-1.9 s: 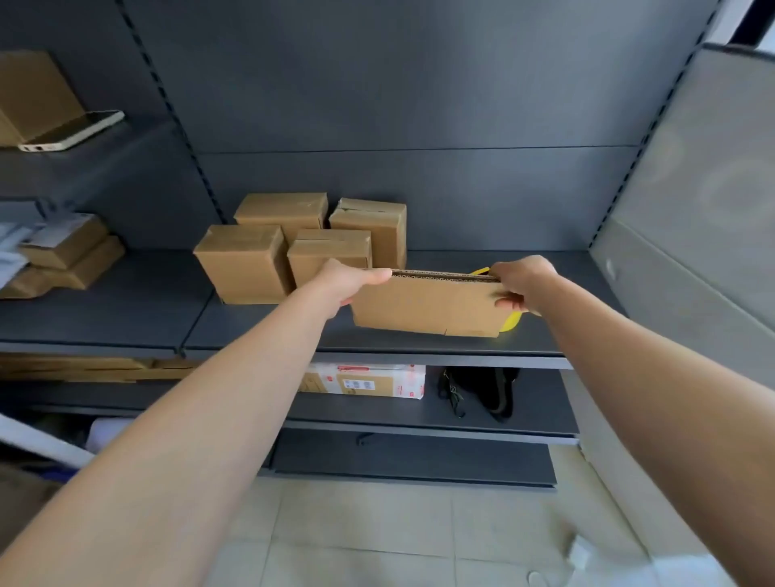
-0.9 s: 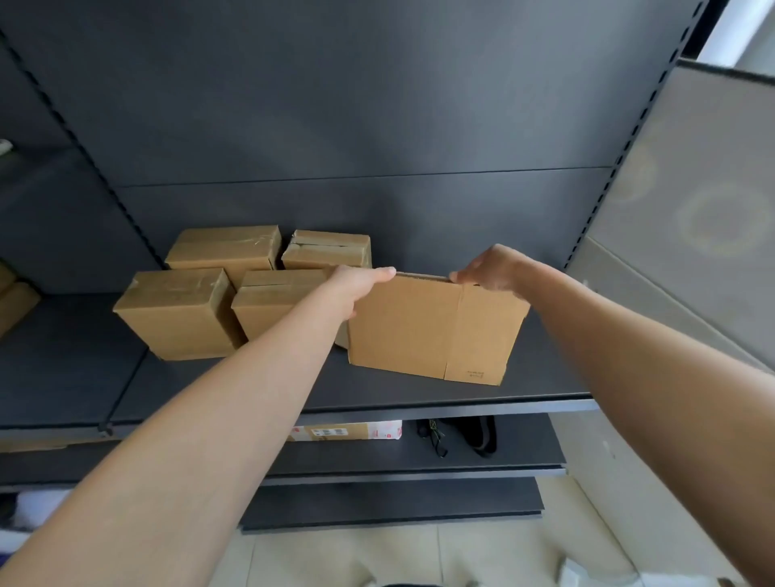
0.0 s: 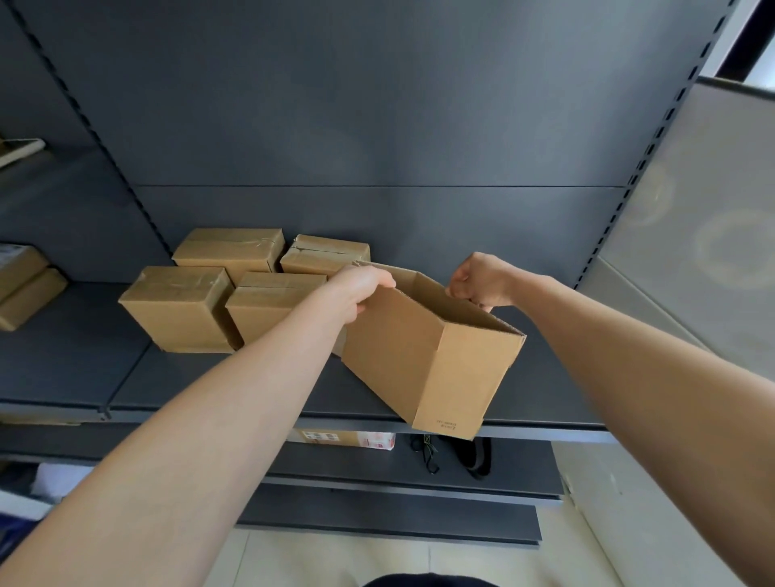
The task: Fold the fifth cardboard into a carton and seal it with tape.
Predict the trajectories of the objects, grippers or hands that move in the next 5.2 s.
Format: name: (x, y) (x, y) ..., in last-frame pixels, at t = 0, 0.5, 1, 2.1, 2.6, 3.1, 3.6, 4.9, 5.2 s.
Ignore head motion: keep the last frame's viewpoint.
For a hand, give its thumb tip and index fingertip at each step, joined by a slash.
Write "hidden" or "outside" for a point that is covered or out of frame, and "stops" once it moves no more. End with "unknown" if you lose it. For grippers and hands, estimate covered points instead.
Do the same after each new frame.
brown cardboard carton: (430, 351) (427, 343) (421, 344) (421, 342) (429, 332) stops
left hand: (390, 283)/(369, 271) (389, 306)/(372, 281) (381, 307)/(365, 280) (366, 273)/(356, 280) (377, 270)/(370, 284) (404, 294)/(411, 286) (382, 313)/(393, 287) (389, 316)/(394, 275) (391, 316)/(394, 276)
right hand: (454, 293)/(448, 298) (449, 274)/(454, 282) (442, 271)/(436, 275) (490, 285)/(496, 285) (503, 279)/(498, 277) (489, 282)/(481, 268) (483, 272)/(484, 264) (465, 289)/(474, 312) (456, 312)/(467, 320)

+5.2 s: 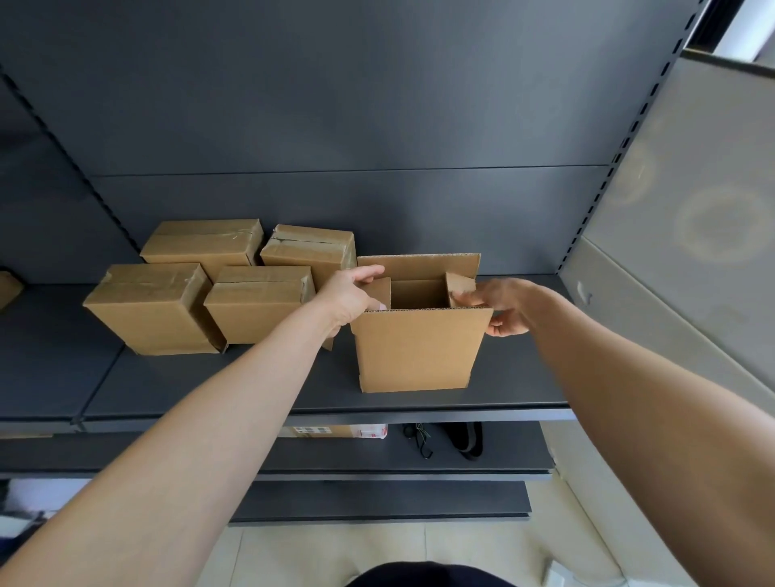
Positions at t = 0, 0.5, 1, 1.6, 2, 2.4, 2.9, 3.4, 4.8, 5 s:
left hand: (382, 306)/(383, 265) (380, 294)/(389, 279) (372, 274)/(389, 295) (394, 310)/(395, 308) (391, 301)/(368, 284) (393, 305)/(370, 250) (392, 296)/(387, 292) (395, 292)/(389, 292) (418, 293)/(423, 286) (419, 290)/(424, 284)
right hand: (448, 299)/(459, 307) (465, 298)/(453, 267) (463, 254)/(456, 262) (470, 250)/(469, 265) (473, 260)/(469, 269) (459, 269)/(460, 274) (455, 296)/(449, 279) (451, 297)/(448, 279) (482, 315)/(472, 307) (486, 278)/(486, 276)

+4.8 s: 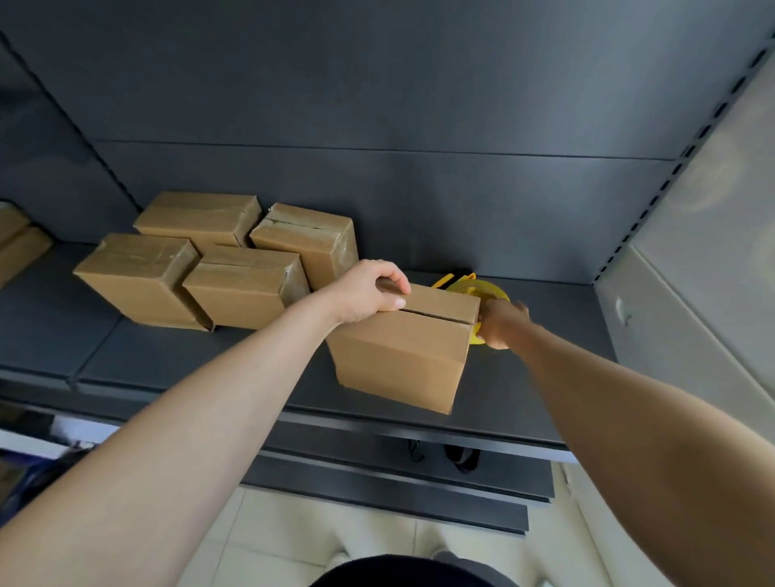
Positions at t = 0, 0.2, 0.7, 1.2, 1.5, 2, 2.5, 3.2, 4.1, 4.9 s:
brown cardboard carton: (403, 345) (402, 343) (399, 345) (390, 347) (386, 350) (385, 349) (387, 349) (392, 347) (402, 350) (395, 350)
yellow tape roll: (481, 306) (486, 296) (478, 264) (440, 283) (442, 282) (437, 278) (439, 252) (440, 263) (422, 272) (431, 288)
left hand: (403, 300)/(409, 293) (405, 297)/(411, 290) (406, 297)/(409, 293) (391, 259)/(409, 261) (407, 250)/(416, 268) (406, 241)/(418, 242) (401, 288)/(409, 277) (385, 274)/(401, 270) (379, 239)/(412, 258) (423, 243)/(440, 260)
right hand: (486, 327)/(478, 316) (492, 287)/(496, 283) (485, 218)/(487, 236) (438, 218)/(456, 237) (441, 223)/(464, 229) (444, 203)/(456, 230) (460, 193)/(472, 214) (481, 240)/(466, 242) (453, 222)/(440, 244) (453, 212)/(452, 249)

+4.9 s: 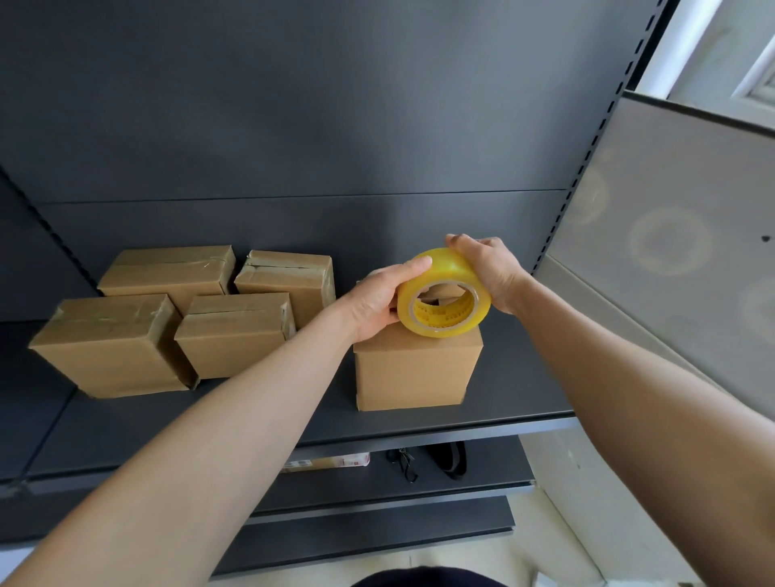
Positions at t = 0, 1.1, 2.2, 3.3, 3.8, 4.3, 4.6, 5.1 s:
yellow tape roll: (443, 294) (440, 293) (430, 267) (442, 288) (456, 275) (455, 266) (448, 268) (445, 270)
left hand: (430, 260)/(438, 274) (388, 278)/(403, 281) (392, 323)/(393, 302) (403, 262)/(417, 281) (423, 290)/(437, 286) (425, 277)/(430, 279) (434, 279)/(416, 260) (442, 284)/(414, 249)
right hand: (445, 235)/(448, 263) (446, 238)/(444, 261) (446, 218)/(449, 232) (453, 236)/(472, 253) (484, 276)/(493, 278) (475, 230)/(458, 265) (466, 256)/(455, 270) (462, 259)/(452, 269)

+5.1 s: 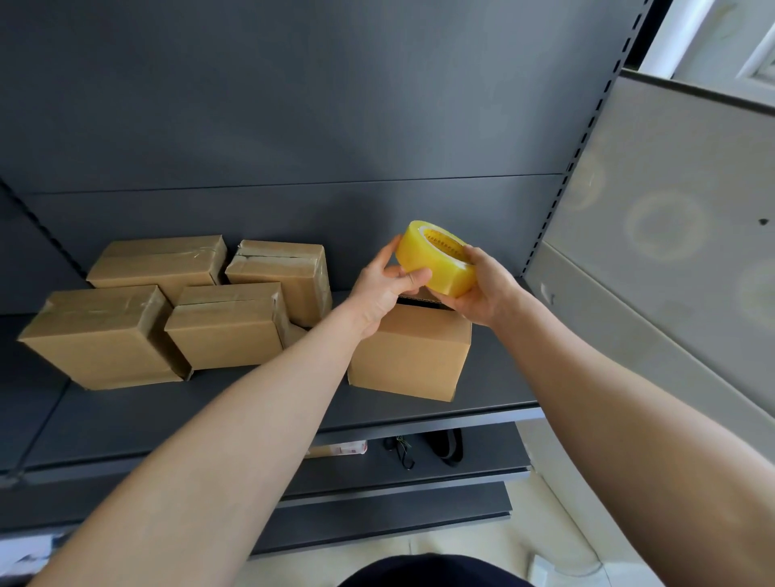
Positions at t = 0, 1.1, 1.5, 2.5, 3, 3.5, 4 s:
left hand: (433, 271)/(405, 237) (414, 257)/(413, 254) (395, 259)/(410, 255) (422, 241)/(409, 243) (443, 261)/(419, 252) (444, 271)/(421, 251) (439, 249)/(419, 243)
right hand: (454, 246)/(443, 256) (442, 261)/(438, 254) (468, 291)/(455, 265) (436, 290)/(447, 246) (423, 286)/(433, 255) (422, 287)/(432, 252) (430, 277)/(442, 254)

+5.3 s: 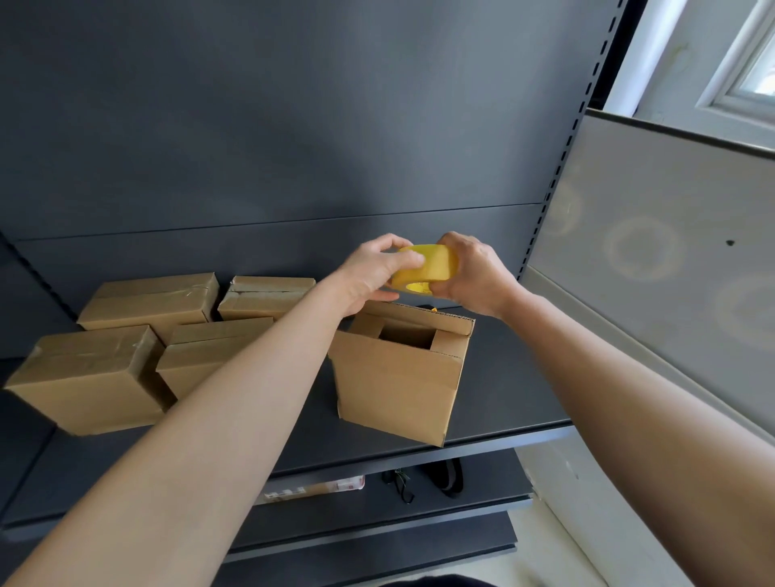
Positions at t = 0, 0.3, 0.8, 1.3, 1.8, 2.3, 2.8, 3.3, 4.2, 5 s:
yellow tape roll: (423, 267) (426, 274) (434, 273) (446, 257) (443, 266) (475, 249) (504, 259) (546, 279) (574, 289) (574, 287)
left hand: (425, 257)/(419, 254) (411, 267)/(415, 263) (413, 259)/(417, 261) (420, 237)/(434, 251) (434, 238)/(445, 247) (448, 230)/(459, 244) (495, 225)/(505, 241) (546, 254)/(546, 259) (564, 261)/(571, 272) (565, 255)/(570, 264)
right hand: (426, 288)/(436, 259) (424, 291)/(433, 259) (437, 282)/(435, 247) (469, 257)/(465, 238) (462, 258)/(457, 234) (503, 238)/(502, 222) (516, 244)/(523, 219) (561, 265)/(560, 248) (577, 280)/(581, 258) (592, 283)/(594, 274)

